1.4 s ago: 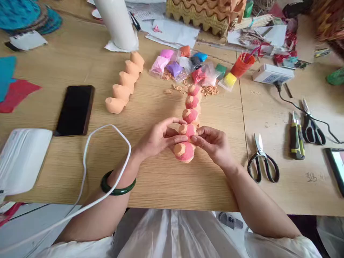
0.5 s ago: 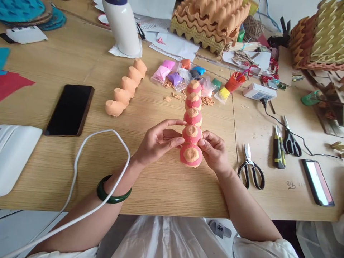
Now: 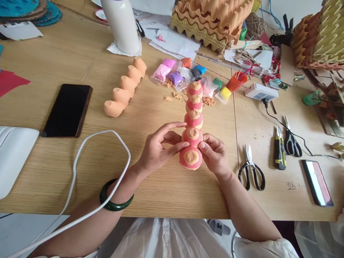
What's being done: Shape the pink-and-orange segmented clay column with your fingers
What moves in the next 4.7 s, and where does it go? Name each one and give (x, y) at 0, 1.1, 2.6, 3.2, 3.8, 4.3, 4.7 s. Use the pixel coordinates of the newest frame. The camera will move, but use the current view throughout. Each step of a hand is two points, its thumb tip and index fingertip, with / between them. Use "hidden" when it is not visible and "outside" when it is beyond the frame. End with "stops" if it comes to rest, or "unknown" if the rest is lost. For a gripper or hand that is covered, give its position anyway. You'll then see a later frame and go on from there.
pink-and-orange segmented clay column: (193, 120) (184, 128) (189, 141) (190, 147) (188, 147) (186, 150) (185, 151)
left hand: (191, 146)/(187, 125) (180, 129)/(180, 111) (192, 150)/(194, 130) (186, 136)/(188, 134) (185, 135)/(176, 114) (183, 139)/(184, 121) (184, 140)/(185, 126)
right hand: (199, 142)/(195, 143) (189, 157)/(190, 158) (195, 149)/(194, 147) (198, 142)/(198, 150) (196, 141)/(195, 150) (193, 146)/(192, 153) (191, 148)/(190, 154)

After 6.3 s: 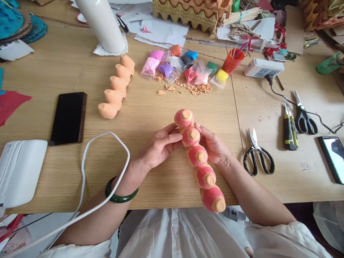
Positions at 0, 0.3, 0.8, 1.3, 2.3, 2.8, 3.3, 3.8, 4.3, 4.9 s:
pink-and-orange segmented clay column: (197, 156) (186, 153) (193, 153) (190, 150) (191, 155) (189, 159) (182, 159) (183, 163) (190, 159) (188, 171)
left hand: (186, 133)/(189, 125) (179, 124)/(180, 121) (187, 138)/(185, 123) (184, 135)/(175, 105) (178, 128)/(185, 122) (180, 139)/(186, 126) (178, 130)/(185, 126) (184, 134)/(187, 129) (174, 120)/(187, 125) (176, 123)/(181, 130)
right hand: (192, 120)/(190, 130) (193, 126)/(187, 134) (192, 130)/(190, 137) (192, 129)/(191, 136) (197, 129)/(192, 137) (196, 133)/(190, 138) (187, 132)/(189, 139) (184, 133)/(189, 141) (193, 125)/(189, 130) (192, 126)/(191, 135)

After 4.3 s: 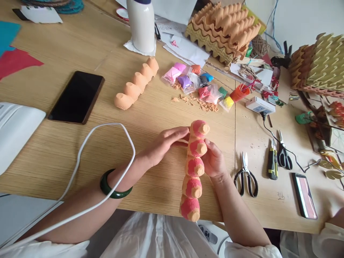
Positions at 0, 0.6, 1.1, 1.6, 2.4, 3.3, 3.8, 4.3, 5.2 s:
pink-and-orange segmented clay column: (195, 168) (190, 179) (183, 191) (190, 186) (190, 173) (189, 139) (192, 140) stops
left hand: (192, 129)/(197, 136) (190, 132)/(191, 139) unknown
right hand: (203, 137)/(196, 141) (203, 139)/(197, 145) (197, 143)/(191, 150) (206, 137)/(194, 142) (199, 138)/(197, 143) (201, 137)/(192, 140) (200, 139)/(196, 144) (202, 139)/(197, 143) (201, 141)/(196, 146)

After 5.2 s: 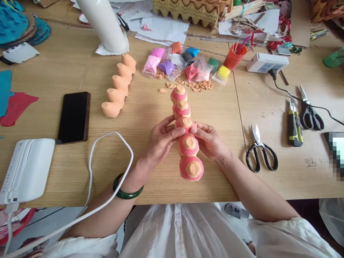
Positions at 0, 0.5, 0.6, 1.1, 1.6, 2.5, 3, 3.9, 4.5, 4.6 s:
pink-and-orange segmented clay column: (184, 127) (185, 128) (185, 128) (185, 127) (187, 126) (188, 134) (185, 137) (191, 113) (184, 119) (184, 120)
left hand: (186, 128)/(184, 115) (186, 129)/(181, 113) (185, 129)/(179, 111) (187, 139)/(180, 107) (190, 136)/(182, 110) (181, 120)/(186, 124) (184, 126)/(187, 130) (187, 132)/(188, 132) (189, 132)/(189, 136) (189, 132)/(188, 138)
right hand: (191, 127)/(191, 133) (189, 127)/(193, 137) (188, 127)/(192, 138) (187, 133)/(190, 140) (189, 128)/(186, 134) (191, 127)/(190, 135) (190, 130)/(188, 137) (200, 115)/(191, 124) (191, 131)/(192, 138) (191, 132)/(192, 138)

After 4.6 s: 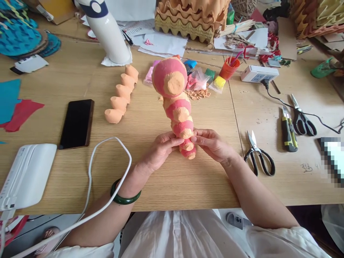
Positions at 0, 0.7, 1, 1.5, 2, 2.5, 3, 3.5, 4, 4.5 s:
pink-and-orange segmented clay column: (182, 126) (181, 126) (179, 126) (179, 127) (174, 124) (179, 118) (184, 118) (186, 117) (187, 118) (193, 110)
left hand: (187, 137)/(187, 143) (188, 139)/(189, 139) (187, 139)/(187, 140) (186, 137)/(186, 140) (182, 134)/(181, 137) (184, 134)/(188, 132) (185, 136)/(189, 132) (188, 141)/(183, 128) (187, 136)/(182, 128) (187, 137)/(192, 142)
right hand: (189, 138)/(191, 144) (187, 137)/(191, 143) (187, 137)/(190, 144) (185, 139)/(191, 145) (187, 132)/(184, 139) (192, 128)/(188, 133) (195, 131)/(189, 133) (189, 133)/(190, 139) (188, 133)/(189, 140) (199, 125)/(197, 129)

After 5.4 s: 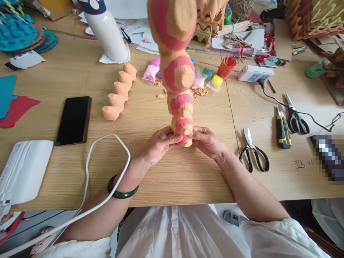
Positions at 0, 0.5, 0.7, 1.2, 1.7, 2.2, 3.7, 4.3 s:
pink-and-orange segmented clay column: (181, 102) (182, 101) (180, 104) (176, 101) (173, 106) (175, 104) (179, 144) (179, 143)
left hand: (183, 134)/(183, 134) (184, 133)/(184, 134) (184, 134)/(183, 133) (184, 135)/(183, 134) (175, 122)/(178, 124) (183, 131)/(182, 121) (180, 126)/(170, 111) (178, 124)/(176, 112)
right hand: (188, 132)/(185, 137) (186, 131)/(184, 135) (184, 132)/(183, 137) (182, 134)/(182, 139) (185, 133)/(183, 135) (185, 130)/(184, 133) (193, 119)/(191, 124) (185, 79)/(180, 77)

